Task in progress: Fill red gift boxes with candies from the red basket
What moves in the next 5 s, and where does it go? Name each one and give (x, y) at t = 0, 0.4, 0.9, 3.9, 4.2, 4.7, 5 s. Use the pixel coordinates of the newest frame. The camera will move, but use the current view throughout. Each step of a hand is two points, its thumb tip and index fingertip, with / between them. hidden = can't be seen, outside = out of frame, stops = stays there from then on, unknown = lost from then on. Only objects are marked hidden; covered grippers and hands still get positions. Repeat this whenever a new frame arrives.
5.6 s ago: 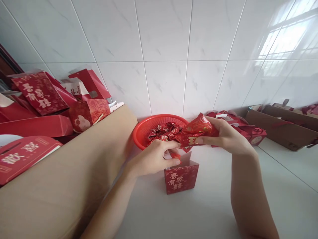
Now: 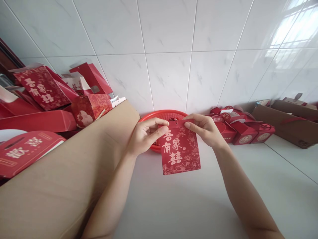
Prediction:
red floral gift box with calligraphy: (180, 147) (178, 146) (178, 144) (284, 141) stops
small red gift box with white label: (28, 151) (28, 151) (28, 151) (161, 152) (193, 163) (187, 160) (182, 160)
left hand: (170, 130)/(168, 126) (169, 126)/(171, 125) (171, 127)/(173, 124) (154, 160)/(159, 156) (187, 177)/(195, 177) (189, 173)/(199, 174) (191, 180)/(198, 175)
right hand: (184, 123)/(180, 125) (185, 124)/(182, 125) (186, 126)/(184, 130) (205, 163)/(200, 163) (203, 162)/(197, 156) (199, 179)/(188, 167) (194, 184)/(184, 168)

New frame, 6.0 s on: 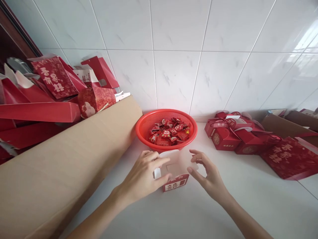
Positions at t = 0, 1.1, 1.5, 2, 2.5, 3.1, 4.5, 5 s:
bunch of red and yellow wrapped candies: hidden hidden (186, 131) (180, 122) (185, 119) (191, 119) (185, 117) (189, 116)
left hand: (168, 172)/(172, 161) (171, 139)/(174, 138) (181, 137)/(184, 139) (177, 116)/(176, 122) (181, 118)/(182, 122) (171, 126)/(175, 125) (179, 123)/(179, 122) (177, 138)/(175, 139)
right hand: (189, 165)/(192, 166) (199, 166)/(195, 160) (193, 127)/(191, 126) (178, 117)/(181, 121) (189, 111)/(188, 116) (197, 113)/(192, 113) (180, 117)/(184, 116) (184, 115)/(188, 116)

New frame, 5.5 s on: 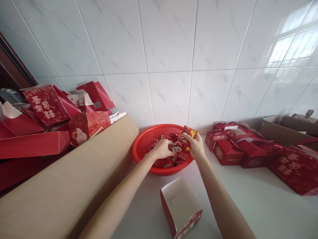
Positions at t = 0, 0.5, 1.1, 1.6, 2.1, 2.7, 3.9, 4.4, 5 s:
bunch of red and yellow wrapped candies: (189, 134) (185, 136) (184, 137) (183, 138) (187, 136) stops
left hand: (176, 155)/(174, 152) (177, 139)/(173, 132) (174, 135)/(174, 130) (155, 152)/(155, 150) (179, 158)/(179, 151) (161, 144)/(165, 139) (170, 157)/(166, 154) (166, 157)/(169, 156) (171, 144)/(173, 143)
right hand: (183, 132)/(187, 132) (179, 135)/(183, 132) (177, 137)/(180, 133) (177, 137)/(181, 133) (181, 134)/(186, 133) stops

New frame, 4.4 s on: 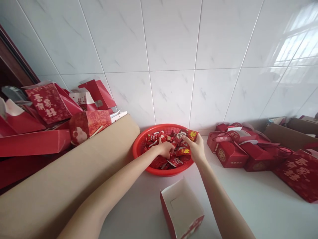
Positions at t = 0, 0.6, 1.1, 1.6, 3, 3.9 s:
bunch of red and yellow wrapped candies: (189, 136) (189, 136) (186, 141) (190, 144) hidden (177, 203)
left hand: (167, 158)/(170, 157) (172, 145)/(174, 144) (173, 149)/(173, 143) (170, 150)/(174, 143) unknown
right hand: (182, 135)/(187, 133) (183, 135)/(188, 133) (181, 139)/(185, 136) (183, 143)/(186, 137) unknown

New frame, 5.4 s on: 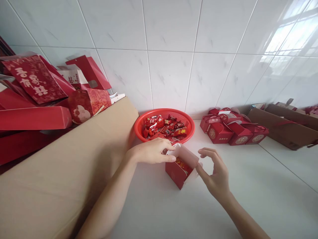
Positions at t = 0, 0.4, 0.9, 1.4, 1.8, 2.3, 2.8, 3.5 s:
small red gift box with white label: (181, 167) (182, 168) (181, 172) (180, 171) (184, 170) (187, 169) (186, 167) (239, 151)
left hand: (176, 159)/(174, 158) (181, 156)/(182, 153) (179, 162)/(181, 153) (179, 159)/(178, 164) (184, 167)/(185, 164) (185, 164)/(188, 158) (183, 160)/(185, 158) (191, 156)/(193, 145)
right hand: (198, 160)/(198, 155) (197, 164)/(192, 159) (198, 165)/(202, 162) (190, 164)/(192, 167) (190, 163)/(189, 155) (189, 170)/(186, 151) (188, 172)/(186, 154) (243, 150)/(245, 138)

